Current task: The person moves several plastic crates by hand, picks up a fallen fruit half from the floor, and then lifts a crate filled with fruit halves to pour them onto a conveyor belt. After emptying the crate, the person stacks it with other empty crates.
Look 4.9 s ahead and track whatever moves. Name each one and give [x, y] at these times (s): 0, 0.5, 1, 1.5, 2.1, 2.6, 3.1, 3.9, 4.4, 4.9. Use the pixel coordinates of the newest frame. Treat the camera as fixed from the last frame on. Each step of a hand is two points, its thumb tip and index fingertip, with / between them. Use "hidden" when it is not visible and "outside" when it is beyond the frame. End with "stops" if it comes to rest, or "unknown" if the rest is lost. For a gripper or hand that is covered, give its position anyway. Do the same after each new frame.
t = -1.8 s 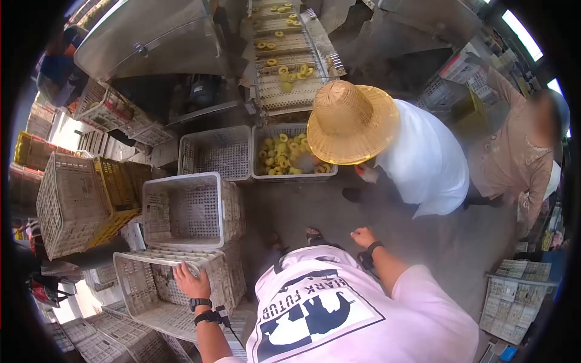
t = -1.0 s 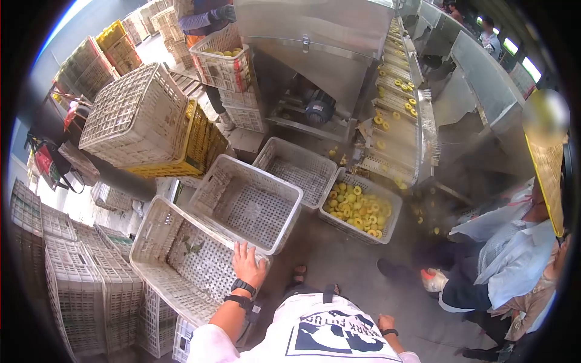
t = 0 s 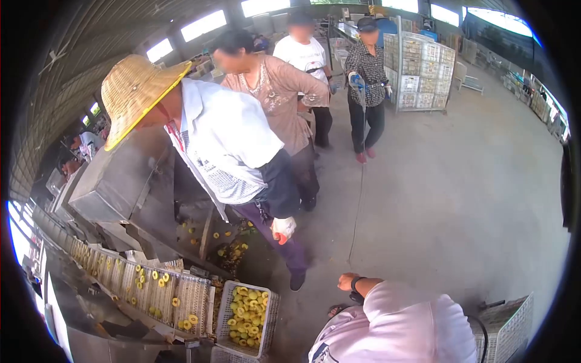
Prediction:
long metal hook with wrapped loop handle: [363, 127] [363, 127] [366, 155] [343, 246] [264, 250] [221, 245] [221, 245] hidden hidden hidden
left hand: [278, 360]/outside [286, 347]/[270, 352] outside outside outside outside outside outside outside unknown
right hand: [339, 285]/[343, 282] [369, 147]/[390, 146] [370, 110]/[369, 115] [360, 147]/[349, 163] [248, 213]/[249, 215] [243, 239]/[243, 217] [337, 279]/[340, 276] [312, 299]/[312, 296] [311, 318]/[312, 314] [332, 337]/[329, 332]

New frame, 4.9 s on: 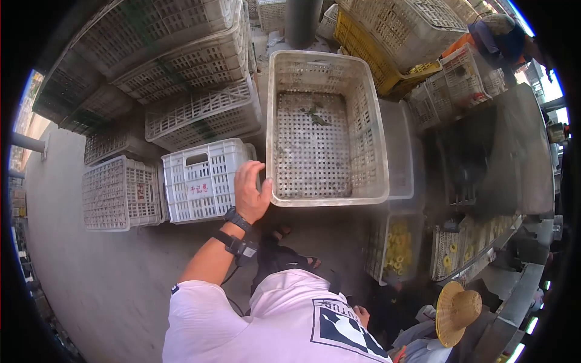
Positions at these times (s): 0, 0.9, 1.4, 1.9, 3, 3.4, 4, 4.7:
white plastic crate with red writing and green stripe: [207, 180] [212, 199] [281, 221] [437, 255] [456, 173] [441, 176] [421, 159] [416, 154]
left hand: [267, 181]/[260, 166] [184, 171]/[181, 166] unknown
right hand: [356, 307]/[356, 307] [339, 308]/[341, 306] unknown

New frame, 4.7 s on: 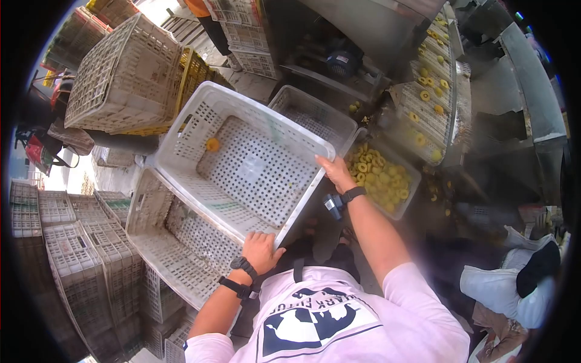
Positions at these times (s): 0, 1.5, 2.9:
white plastic crate with red writing and green stripe: [245, 163] [277, 188] [266, 184]
left hand: [281, 248]/[273, 239] [278, 236]/[272, 223] [291, 222]/[274, 216]
right hand: [318, 157]/[320, 153] [395, 310]/[391, 314] [383, 326]/[380, 327]

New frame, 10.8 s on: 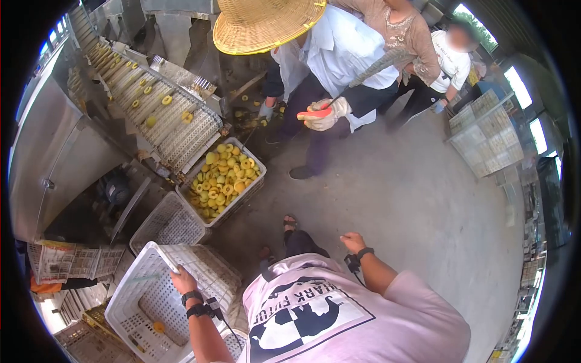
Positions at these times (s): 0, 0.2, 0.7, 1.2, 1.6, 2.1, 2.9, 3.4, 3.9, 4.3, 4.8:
white plastic crate with red writing and green stripe: [163, 304] [162, 303] [162, 305] [160, 308] [155, 306] [152, 300] [176, 331] stops
left hand: [179, 265]/[176, 268] [179, 265]/[175, 269] [179, 265]/[176, 269] [179, 266]/[177, 269] [180, 265]/[177, 269] [177, 263]/[174, 270] [176, 263]/[161, 263] [182, 262]/[161, 253] [178, 264]/[160, 260] [177, 256]/[157, 249] [188, 201]/[184, 200]
right hand: [342, 237]/[344, 237] [341, 236]/[344, 236] [340, 231]/[342, 231] [337, 233]/[340, 233] [325, 217]/[328, 217] [306, 195]/[309, 194] [287, 182]/[290, 182] [286, 181]/[290, 184] [273, 182]/[278, 184] [277, 185]/[281, 186] [282, 167]/[286, 165]

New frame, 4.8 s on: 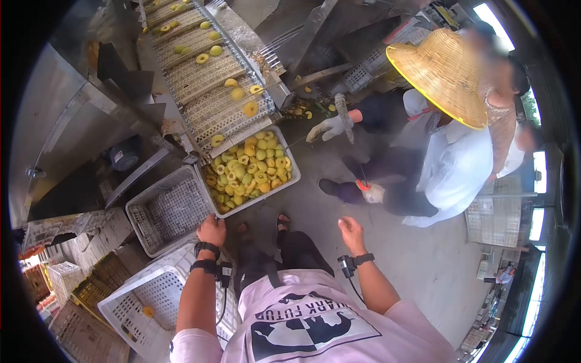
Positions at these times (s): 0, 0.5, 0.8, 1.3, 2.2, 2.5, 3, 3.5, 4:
white plastic crate with red writing and green stripe: [159, 310] [159, 310] [159, 310] [159, 310] [159, 310] [138, 324] [124, 322] [106, 254] [138, 228]
gray perforated plastic crate: [172, 211] [175, 205] [181, 203] [202, 177] [215, 178] stops
left hand: [220, 221]/[214, 215] [208, 188]/[201, 194] [209, 190]/[206, 193] [241, 165]/[235, 167] [144, 241]/[124, 228] [137, 300]/[139, 304] [59, 279]/[62, 290] [45, 237]/[50, 247] [114, 200]/[114, 205]
right hand: [340, 222]/[342, 219] [302, 228]/[306, 219] [302, 228]/[304, 218] [280, 234]/[282, 224] [270, 229]/[273, 223] [269, 213]/[275, 209] [232, 209]/[234, 208] [274, 224]/[279, 224] [267, 243]/[273, 241]

